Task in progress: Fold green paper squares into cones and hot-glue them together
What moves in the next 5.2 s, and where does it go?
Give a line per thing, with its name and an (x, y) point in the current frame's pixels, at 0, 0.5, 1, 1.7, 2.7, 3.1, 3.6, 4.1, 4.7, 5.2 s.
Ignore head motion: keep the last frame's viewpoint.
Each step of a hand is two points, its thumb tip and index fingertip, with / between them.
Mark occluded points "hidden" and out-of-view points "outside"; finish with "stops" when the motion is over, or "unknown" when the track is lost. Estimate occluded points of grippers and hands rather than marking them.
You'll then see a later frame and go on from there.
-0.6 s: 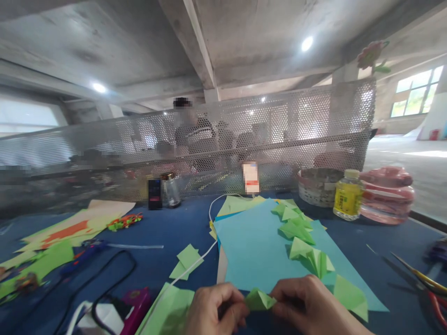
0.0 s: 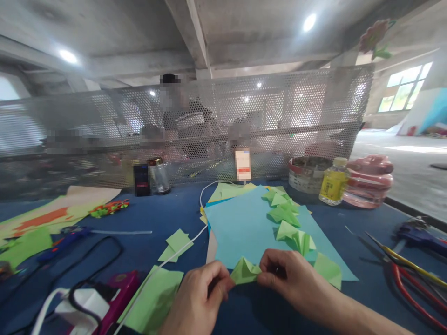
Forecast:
folded green paper cone: (244, 272) (244, 281) (244, 294) (248, 301) (247, 302) (247, 299) stops
left hand: (231, 274)/(228, 294) (243, 282)/(238, 294) (244, 285)/(242, 288) (236, 296)/(242, 297) (234, 295)/(242, 295) (233, 296)/(246, 290) (236, 291)/(241, 309) (229, 294)/(245, 312) (231, 315)/(245, 316) (235, 324)/(247, 310)
right hand: (259, 275)/(267, 282) (253, 279)/(251, 277) (250, 291)/(250, 288) (264, 294)/(253, 296) (269, 294)/(258, 299) (268, 292)/(257, 299) (264, 291)/(254, 302) (264, 293)/(256, 311) (263, 304)/(257, 319) (258, 301)/(266, 316)

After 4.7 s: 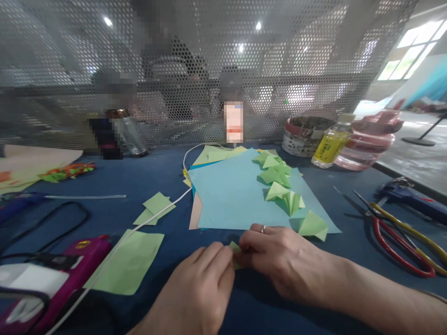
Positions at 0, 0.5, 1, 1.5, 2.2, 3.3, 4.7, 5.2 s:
folded green paper cone: (235, 253) (235, 255) (234, 255) (241, 260) (252, 268) (233, 245) (228, 243) (227, 242)
folded green paper cone: (313, 225) (313, 225) (313, 225) (313, 225) (313, 225) (313, 225) (315, 227) (291, 219)
red and yellow scissors: (396, 233) (396, 233) (396, 233) (396, 233) (396, 233) (410, 242) (331, 181) (331, 181)
pleated green paper cones: (285, 196) (285, 196) (285, 196) (285, 196) (285, 196) (285, 196) (285, 196) (277, 191)
left hand: (218, 273)/(233, 270) (222, 281)/(235, 265) (229, 278)/(236, 271) (216, 255)/(235, 262) (244, 263)/(234, 267) (236, 247)/(244, 240) (237, 247)/(238, 246) (235, 246)/(237, 246)
right hand: (252, 260)/(245, 272) (247, 258)/(254, 269) (252, 256)/(256, 269) (260, 232)/(244, 241) (255, 243)/(243, 241) (436, 246)/outside (332, 230)/(314, 215) (299, 203)/(287, 203)

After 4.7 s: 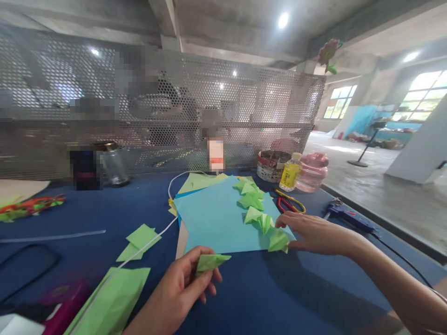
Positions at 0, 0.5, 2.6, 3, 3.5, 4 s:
folded green paper cone: (212, 262) (212, 261) (206, 253) (205, 257) (205, 283) (205, 283)
folded green paper cone: (279, 241) (256, 241) stops
blue hot glue gun: (349, 216) (349, 216) (260, 235) (256, 228) (254, 219) (254, 226)
pleated green paper cones: (259, 220) (251, 213) (243, 211) stops
left hand: (219, 264)/(220, 265) (217, 263)/(219, 265) (199, 248)/(209, 251) (195, 250)/(206, 255) (205, 242)/(205, 241) (206, 243)/(203, 252)
right hand: (288, 242)/(277, 231) (266, 223)/(258, 223) (258, 251)/(262, 254) (254, 244)/(252, 249) (257, 232)/(251, 246) (259, 242)/(252, 255)

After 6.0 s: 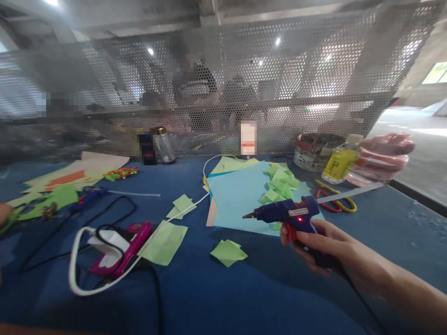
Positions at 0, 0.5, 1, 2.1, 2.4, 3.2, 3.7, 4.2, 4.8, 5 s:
folded green paper cone: (228, 252) (228, 252) (228, 252) (240, 228) (240, 226) (242, 228) (243, 228) (242, 227) (238, 221) (238, 221)
blue hot glue gun: (290, 214) (288, 213) (291, 215) (292, 220) (290, 224) (288, 231) (288, 231) (287, 230) (290, 226) (291, 226)
right hand: (296, 230)/(287, 241) (293, 230)/(284, 239) (297, 231)/(289, 241) (290, 234)/(287, 235) (287, 235)/(285, 236) (285, 242)/(288, 245) (284, 243)/(284, 242) (284, 241)/(288, 248) (286, 239)/(288, 244) (286, 238)/(288, 243)

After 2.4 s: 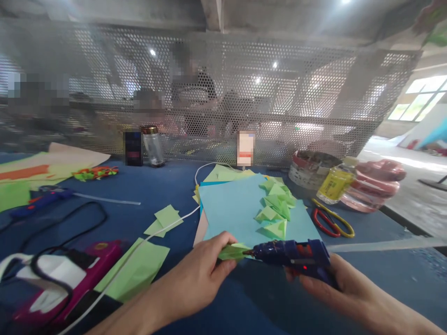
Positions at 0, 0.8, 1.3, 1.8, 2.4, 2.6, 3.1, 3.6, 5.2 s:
blue hot glue gun: (297, 255) (293, 263) (293, 264) (293, 263) (297, 258) (297, 258) (298, 260) (294, 263) (298, 257)
left hand: (235, 259)/(237, 256) (238, 262)/(243, 255) (238, 263)/(244, 254) (237, 263)/(243, 255) (231, 255)/(236, 239) (232, 256)/(237, 239) (232, 245)/(236, 239) (231, 255)/(240, 247) (227, 249)/(236, 237)
right hand: (296, 273)/(289, 268) (293, 280)/(293, 281) (292, 282)/(288, 277) (292, 281)/(293, 285) (294, 276)/(293, 279) (295, 276)/(294, 279) (297, 279)/(292, 279) (295, 284)/(286, 278) (295, 276)/(297, 287)

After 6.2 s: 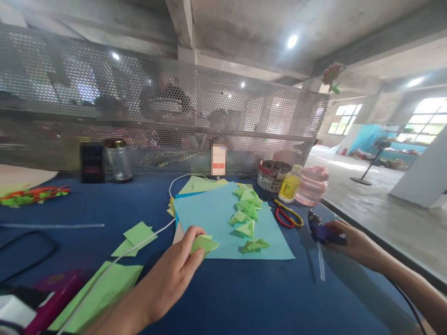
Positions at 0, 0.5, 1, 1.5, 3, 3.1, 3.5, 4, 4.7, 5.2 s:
folded green paper cone: (204, 243) (205, 244) (202, 242) (204, 244) (202, 243) (203, 243) (207, 249) (214, 261) (214, 264) (215, 265)
folded green paper cone: (255, 246) (255, 246) (250, 238) (240, 241) (239, 262) (239, 259) (237, 245) (235, 252) (232, 262) (231, 264)
right hand: (320, 240)/(321, 231) (307, 238)/(300, 223) (264, 244)/(246, 239) (239, 241)/(229, 240) (245, 286)/(232, 245) (243, 271)/(232, 254) (238, 248)/(242, 254) (234, 254)/(236, 261) (231, 264)/(235, 271) (235, 270)/(234, 275)

